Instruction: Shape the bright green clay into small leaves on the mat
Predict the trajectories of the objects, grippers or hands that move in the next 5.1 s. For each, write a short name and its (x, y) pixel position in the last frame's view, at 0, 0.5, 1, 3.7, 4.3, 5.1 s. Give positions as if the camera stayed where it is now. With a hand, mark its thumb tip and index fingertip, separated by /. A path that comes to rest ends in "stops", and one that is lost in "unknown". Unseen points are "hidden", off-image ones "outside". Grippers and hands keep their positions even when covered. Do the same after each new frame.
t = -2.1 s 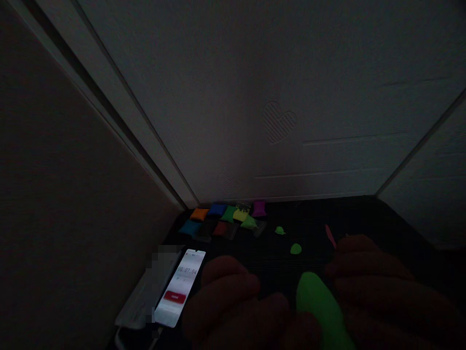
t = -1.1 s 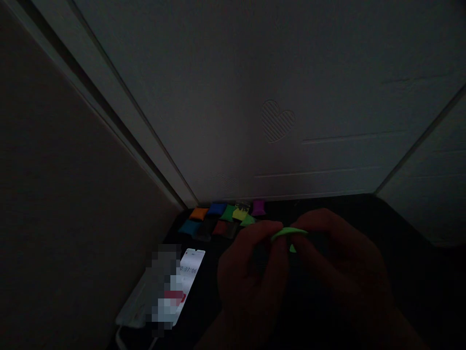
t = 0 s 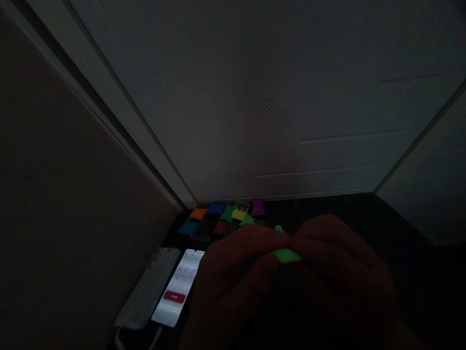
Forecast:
larger green clay leaf: (286, 256) (283, 270) (283, 270) (283, 248) (278, 246) (281, 255)
left hand: (273, 259)/(289, 243) (267, 282)/(291, 257) (266, 276)/(294, 257) (270, 255)/(258, 244) (281, 275)/(272, 224) (286, 276)/(292, 238)
right hand: (294, 260)/(288, 250) (294, 265)/(288, 241) (294, 265)/(289, 242) (305, 254)/(305, 247) (287, 247)/(288, 250) (301, 251)/(295, 251)

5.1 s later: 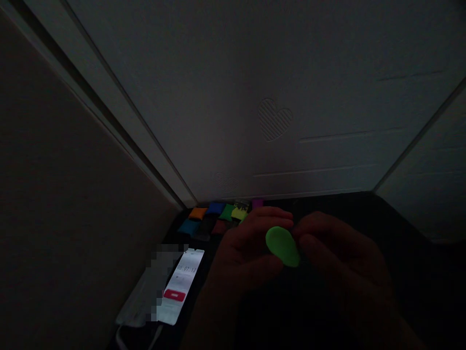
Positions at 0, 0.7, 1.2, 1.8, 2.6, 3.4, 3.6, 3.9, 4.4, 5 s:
larger green clay leaf: (282, 245) (285, 231) (280, 225) (287, 228) (287, 241) (290, 247) (290, 251) (290, 250) (295, 249) (298, 249)
left hand: (287, 264)/(293, 228) (279, 243)/(276, 220) (270, 233)/(267, 221) (277, 236)/(276, 225) (277, 244)/(283, 232) (275, 250)/(281, 247) (280, 251)/(290, 247) (279, 253)/(284, 247) (280, 251)/(286, 246) (285, 254)/(293, 242)
right hand: (301, 241)/(296, 241) (299, 236)/(296, 233) (294, 243)/(295, 235) (294, 238)/(300, 228) (297, 245)/(296, 239) (304, 244)/(306, 238) (308, 249)/(308, 247) (306, 251)/(306, 244) (309, 251)/(312, 246) (307, 261)/(309, 252)

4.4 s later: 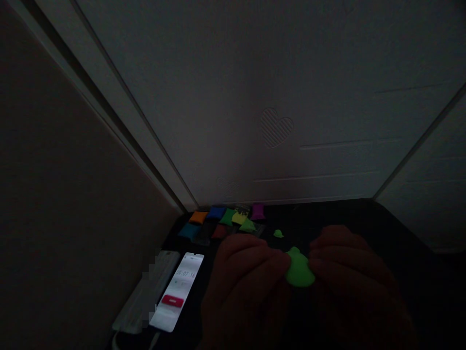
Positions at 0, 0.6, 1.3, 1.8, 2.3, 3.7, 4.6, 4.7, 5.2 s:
larger green clay leaf: (299, 270) (301, 270) (301, 269) (299, 264) (298, 262) (296, 260) (294, 264) (295, 264) (296, 251)
left hand: (284, 271)/(290, 268) (289, 273)/(296, 263) (289, 277)/(298, 266) (285, 274)/(297, 261) (285, 272)/(295, 259) (285, 269)/(295, 268) (285, 270)/(293, 257) (284, 273)/(293, 260) (285, 255)/(288, 244)
right hand: (312, 272)/(315, 270) (310, 282)/(312, 275) (310, 278)/(313, 280) (309, 273)/(311, 269) (306, 277)/(310, 266) (306, 272)/(303, 263) (308, 278)/(311, 269) (306, 279)/(313, 265) (317, 259)/(314, 239)

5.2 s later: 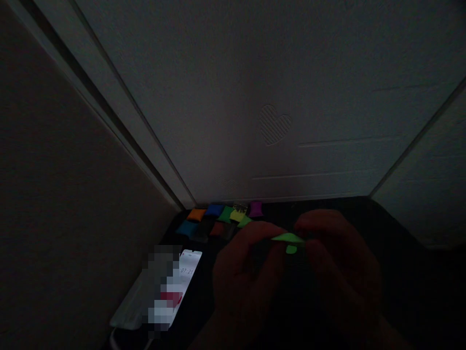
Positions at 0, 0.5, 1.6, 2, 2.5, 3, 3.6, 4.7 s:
larger green clay leaf: (288, 238) (280, 217) (276, 247) (280, 255) (277, 249) (279, 251) stops
left hand: (278, 243)/(281, 231) (278, 223)/(271, 206) (281, 249)/(279, 245) (282, 249)/(279, 244) (284, 252)/(280, 242) (285, 256)/(283, 242) (283, 255)/(283, 242) (281, 253)/(281, 241)
right hand: (308, 245)/(305, 226) (312, 228)/(306, 225) (295, 249)/(296, 244) (292, 252)/(291, 246) (294, 250)/(292, 243) (292, 253)/(290, 247) (294, 251)/(291, 242) (298, 247)/(294, 244)

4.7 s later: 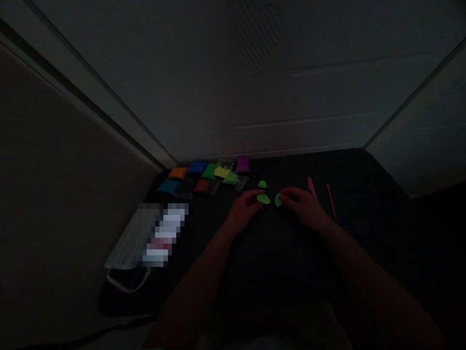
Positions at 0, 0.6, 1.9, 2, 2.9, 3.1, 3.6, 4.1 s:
larger green clay leaf: (264, 198) (267, 207) (267, 208) (267, 208) (266, 208) (267, 208) (271, 214) (268, 206)
smaller green clay leaf: (277, 200) (275, 207) (276, 206) (275, 206) (275, 206) (276, 206) (274, 213) (278, 205)
left hand: (264, 203)/(265, 192) (264, 209)/(269, 200) (265, 204)/(267, 202) (265, 204)/(267, 202) (263, 204)/(265, 199) (265, 204)/(267, 201) stops
right hand: (281, 197)/(278, 195) (278, 204)/(276, 203) (281, 202)/(277, 200) (281, 203)/(277, 201) (282, 201)/(278, 198) (282, 201)/(278, 198) (272, 208)/(269, 205) (274, 207)/(272, 201)

